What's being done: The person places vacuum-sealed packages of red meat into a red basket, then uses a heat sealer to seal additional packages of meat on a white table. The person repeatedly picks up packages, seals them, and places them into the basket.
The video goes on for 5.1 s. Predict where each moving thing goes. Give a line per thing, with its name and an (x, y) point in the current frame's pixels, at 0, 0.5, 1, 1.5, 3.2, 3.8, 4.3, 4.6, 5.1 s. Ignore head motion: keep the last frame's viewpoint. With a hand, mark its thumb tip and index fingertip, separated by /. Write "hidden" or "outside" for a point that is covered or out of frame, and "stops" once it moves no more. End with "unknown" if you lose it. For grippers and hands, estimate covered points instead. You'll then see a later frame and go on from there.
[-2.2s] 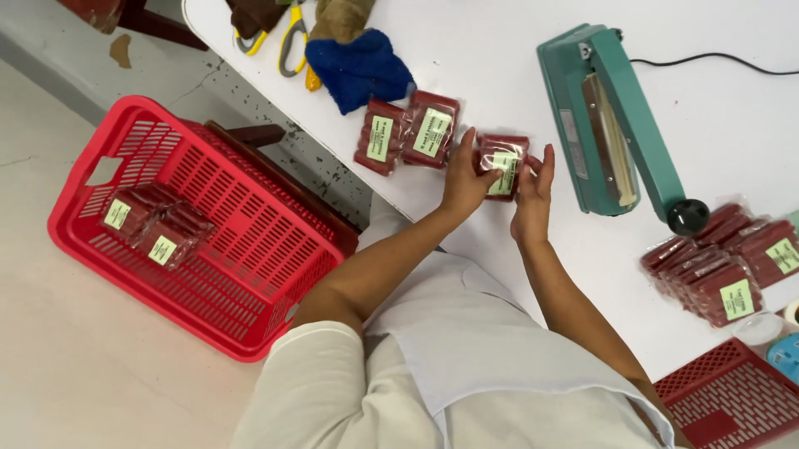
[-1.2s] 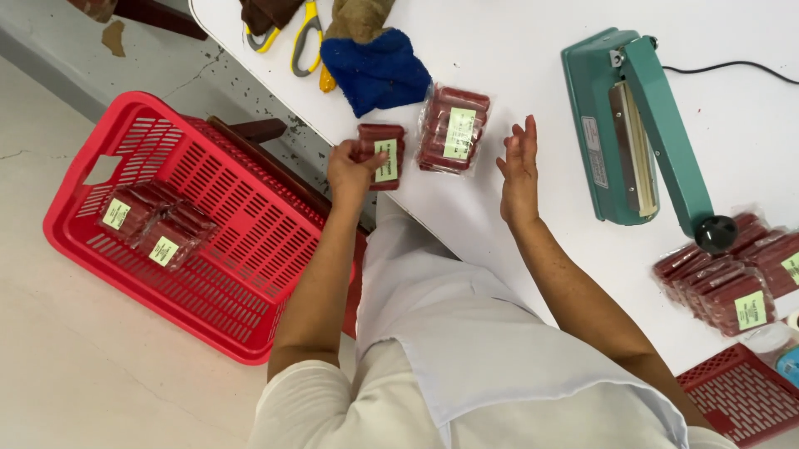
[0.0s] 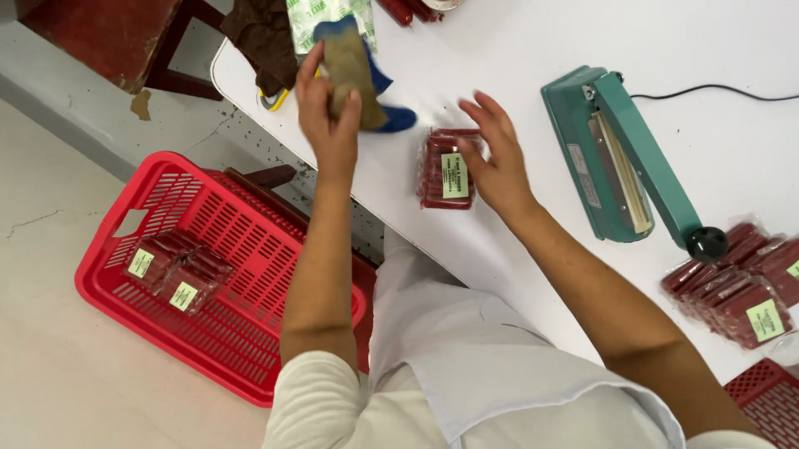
teal heat sealer: (618, 160) (618, 160) (618, 160) (618, 160) (618, 160) (611, 170) (601, 176) (602, 171) (593, 170)
blue and tan cloth: (356, 77) (316, 121) (357, 111) stops
labeled red sausage package: (757, 317) (757, 317) (757, 317) (753, 318) (599, 229) (585, 187) stops
left hand: (359, 91)/(352, 92) (308, 116)/(291, 75) (487, 224)/(490, 201) (569, 314)/(580, 304) (608, 212)/(599, 214) (586, 172)/(580, 174) stops
right hand: (459, 137)/(460, 104) (375, 257)/(346, 213) (678, 338)/(695, 329) (739, 341)/(772, 312) (778, 256)/outside (680, 231)/(710, 186) (669, 229)/(679, 208) (674, 229)/(690, 199) (665, 226)/(693, 193)

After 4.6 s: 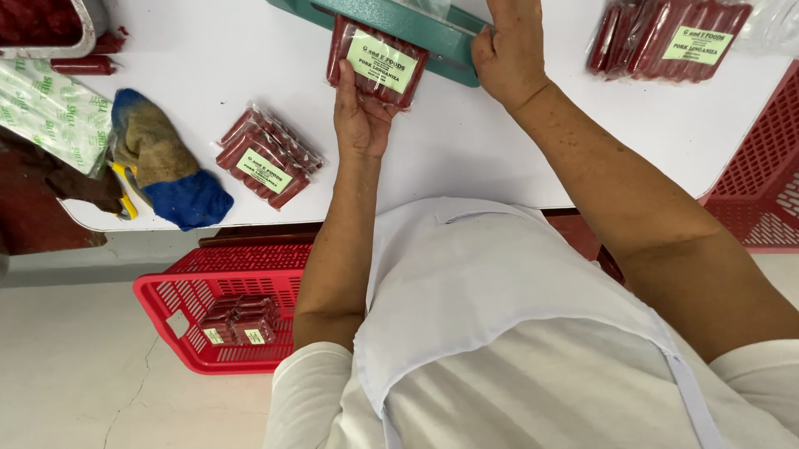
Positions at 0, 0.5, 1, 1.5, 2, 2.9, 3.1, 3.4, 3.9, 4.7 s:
teal heat sealer: (390, 21) (389, 22) (380, 25) (390, 1) stops
stack of red sausage packages: (276, 150) (276, 150) (276, 150) (276, 150) (276, 150) (268, 173) (249, 207) (207, 273) (278, 349) (276, 321)
labeled red sausage package: (377, 62) (376, 64) (376, 78) (349, 217) (256, 162) (264, 191) (247, 227) (212, 301) (294, 373) (275, 329)
left hand: (342, 64)/(365, 49) (342, 67)/(364, 50) (356, 88)/(353, 64) (322, 193)/(343, 161) (246, 144)/(216, 151) (250, 186)/(231, 153) (242, 210)/(228, 173) (221, 273)/(212, 255) (289, 376)/(289, 368) (274, 333)/(278, 321)
right hand: (491, 34)/outside (489, 32)/outside (463, 17)/outside (372, 260)/(353, 193) (462, 193)/(448, 148) (227, 196)/(248, 136) (195, 258)/(205, 188) (179, 329)/(128, 294) (262, 285)/(204, 266) (306, 236)/(272, 200)

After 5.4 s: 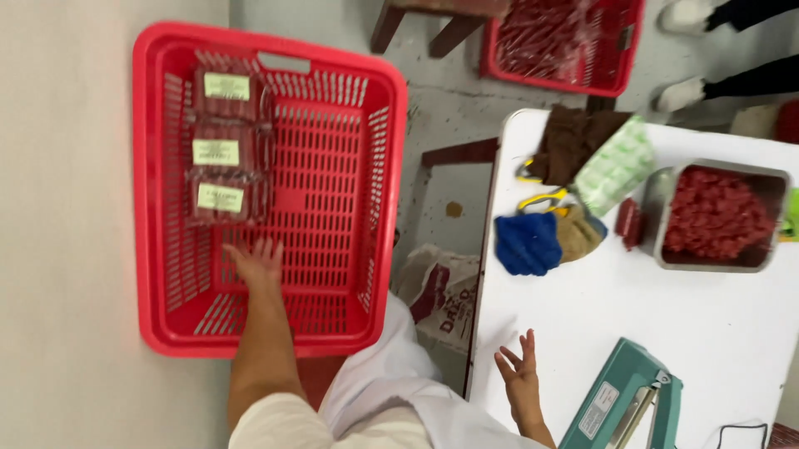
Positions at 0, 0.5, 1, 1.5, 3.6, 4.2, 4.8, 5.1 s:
teal heat sealer: (628, 405) (628, 405) (628, 405) (628, 405) (628, 405) (628, 405) (628, 405) (621, 425)
left hand: (226, 244)/(239, 238) (354, 258)/(356, 244) (433, 275)/(438, 253) (507, 372)/(524, 358) outside/(556, 438) outside outside outside
right hand: (498, 356)/(531, 331) (510, 359)/(515, 361) (535, 419)/(538, 409) outside outside outside outside outside

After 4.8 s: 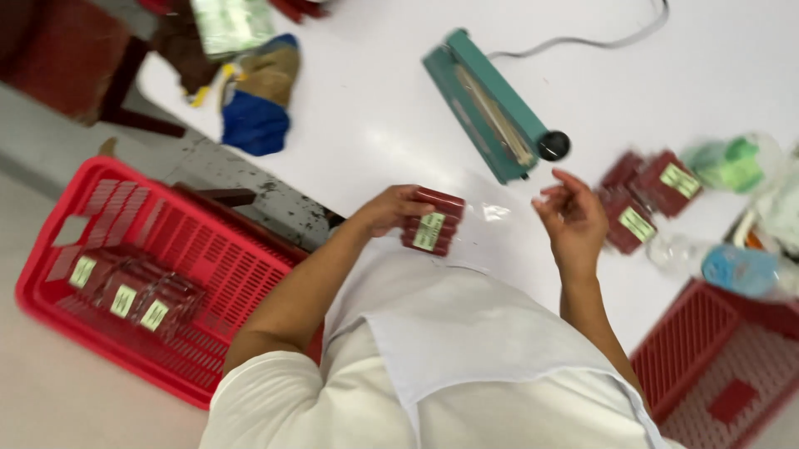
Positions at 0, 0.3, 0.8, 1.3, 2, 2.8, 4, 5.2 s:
labeled red sausage package: (432, 222) (469, 206) (462, 135) (439, 162) (436, 172) (433, 174) (415, 198) (442, 187)
left hand: (436, 210)/(437, 199) (478, 193)/(475, 184) (449, 122)/(450, 117) (415, 146)/(438, 137) (412, 159)/(435, 143) (412, 161)/(433, 147) (398, 180)/(404, 166) (435, 172)/(448, 166)
right hand: (530, 201)/(559, 170) (527, 135)/(537, 116) (536, 110)/(529, 100) (535, 149)/(535, 125) (466, 193)/(527, 125) (516, 174)/(565, 128) (585, 303)/(587, 274) (580, 144)/(605, 114)

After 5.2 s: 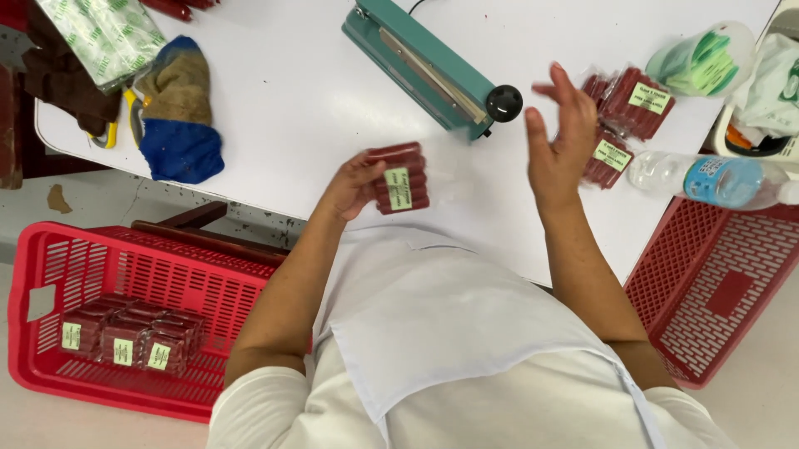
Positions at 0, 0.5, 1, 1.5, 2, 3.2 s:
teal heat sealer: (427, 67) (416, 61) (419, 67) (418, 58) (418, 59) (444, 72)
labeled red sausage package: (399, 178) (419, 98) (413, 95) (414, 96) (412, 97) (376, 159)
left hand: (386, 167)/(401, 151) (396, 89)/(404, 83) (388, 83)/(394, 78) (388, 84)/(395, 80) (388, 85)/(396, 82) (356, 152)/(370, 134)
right hand: (531, 111)/(553, 68) (486, 67)/(505, 26) (497, 107)/(490, 49) (497, 107)/(488, 46) (495, 108)/(487, 50) (411, 169)/(414, 113)

